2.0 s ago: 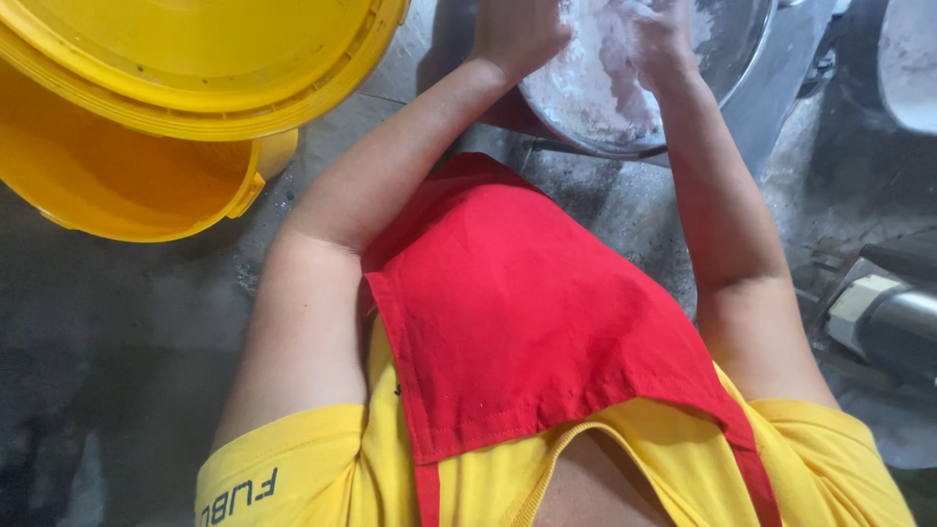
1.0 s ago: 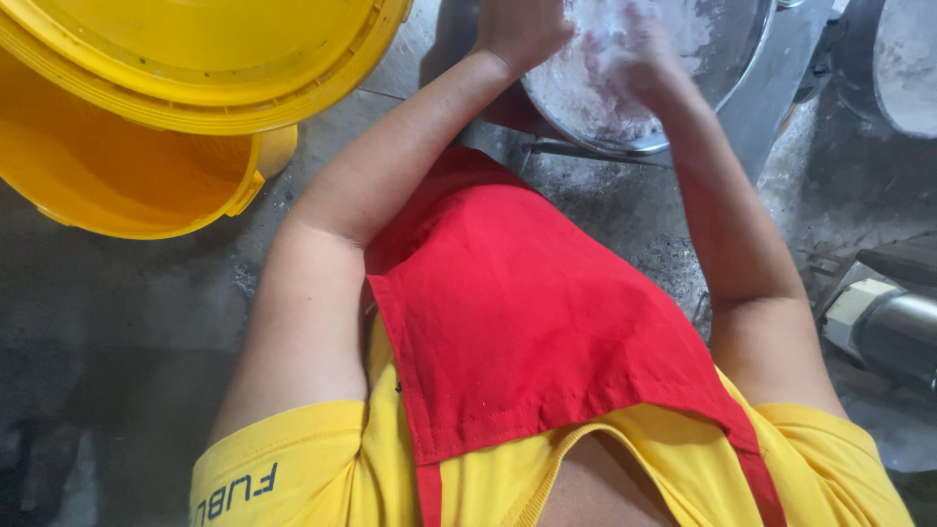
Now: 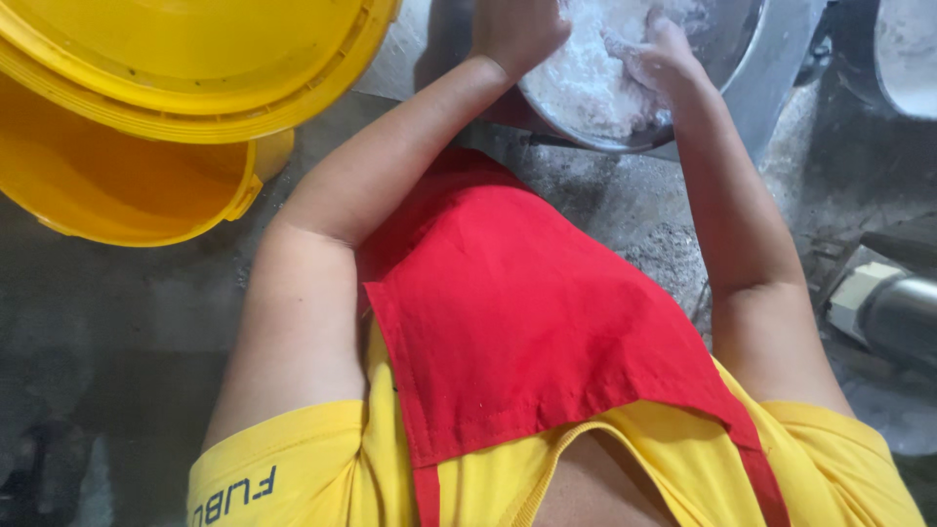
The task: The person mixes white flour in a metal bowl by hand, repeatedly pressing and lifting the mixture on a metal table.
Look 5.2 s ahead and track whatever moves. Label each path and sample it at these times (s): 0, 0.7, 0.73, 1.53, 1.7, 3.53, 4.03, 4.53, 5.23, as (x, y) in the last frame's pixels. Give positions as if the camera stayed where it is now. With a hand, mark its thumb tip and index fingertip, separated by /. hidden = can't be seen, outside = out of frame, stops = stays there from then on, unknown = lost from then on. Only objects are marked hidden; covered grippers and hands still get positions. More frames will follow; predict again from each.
right hand: (609, 37)/(632, 32) outside outside (616, 24)/(615, 18) outside/(639, 3) outside/(673, 1) (658, 5)/(652, 1) outside/(668, 11) outside

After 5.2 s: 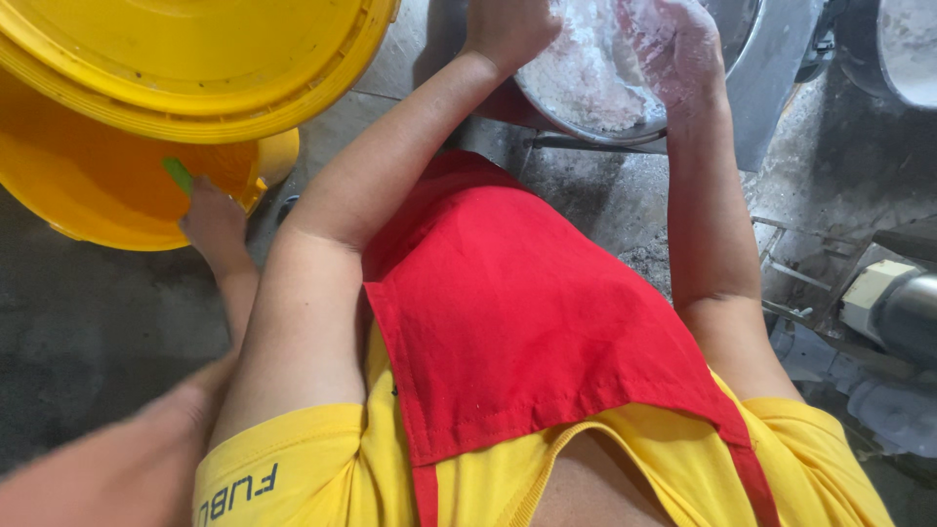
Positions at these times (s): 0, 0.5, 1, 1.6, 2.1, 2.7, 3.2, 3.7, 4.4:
metal mixing bowl: (631, 32) (632, 32) (632, 31) (628, 29) (586, 14) (610, 26) (612, 28) (615, 27) (605, 17)
white flour mixture: (589, 64) (602, 63) (585, 66) (615, 60) (580, 47) (595, 58) (581, 58) (596, 63) (613, 62)
right hand: outside outside/(666, 8) (627, 13)/(621, 5) (662, 5)/outside outside outside outside outside (624, 15)/outside

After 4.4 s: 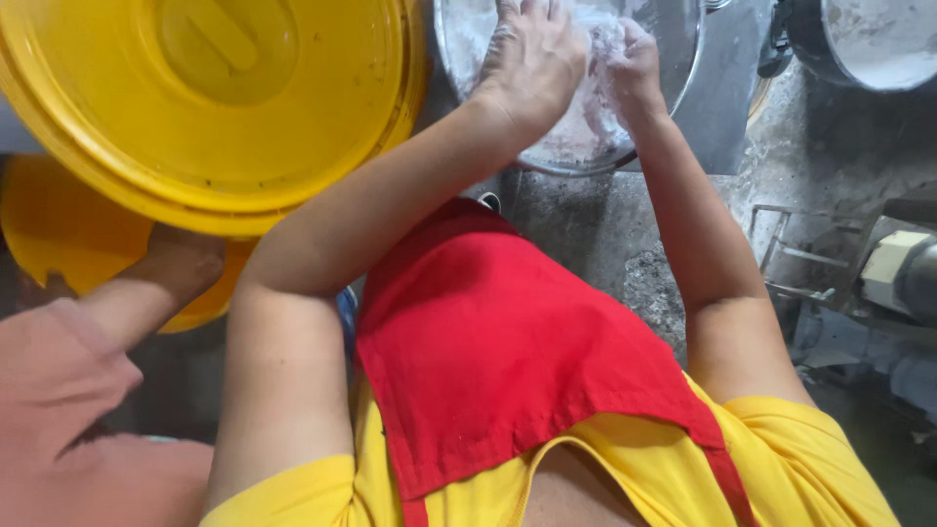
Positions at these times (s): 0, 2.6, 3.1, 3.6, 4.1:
metal mixing bowl: (568, 51) (556, 68) (551, 65) stops
white flour mixture: (586, 88) hidden (523, 92) (523, 87) (530, 86)
left hand: (553, 68)/(559, 40) (477, 46)/(474, 42) (476, 41)/(474, 38) unknown

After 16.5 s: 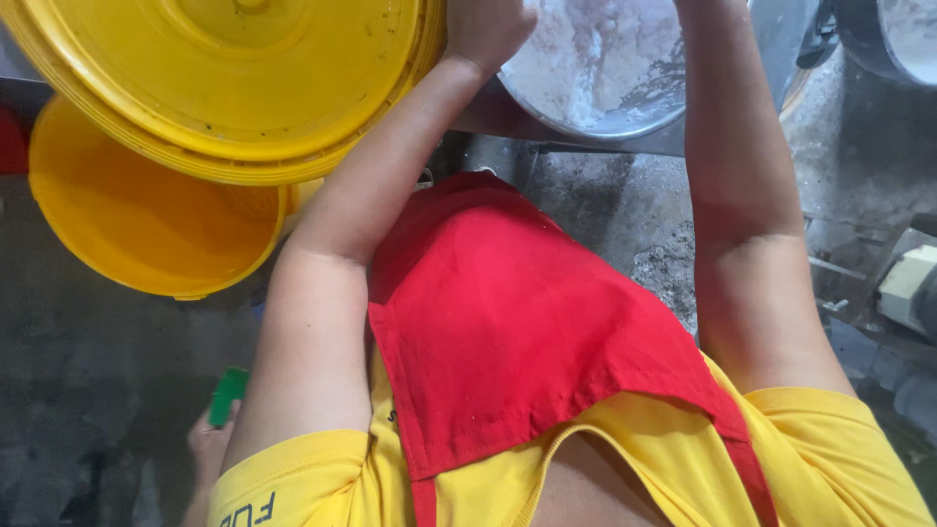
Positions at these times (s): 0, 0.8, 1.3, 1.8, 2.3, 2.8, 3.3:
metal mixing bowl: (622, 26) outside outside outside outside stops
white flour mixture: (593, 59) (598, 9) outside (550, 3) outside outside outside
left hand: (525, 1)/(521, 12) outside outside outside outside stops
right hand: (603, 2)/outside outside outside outside outside outside outside

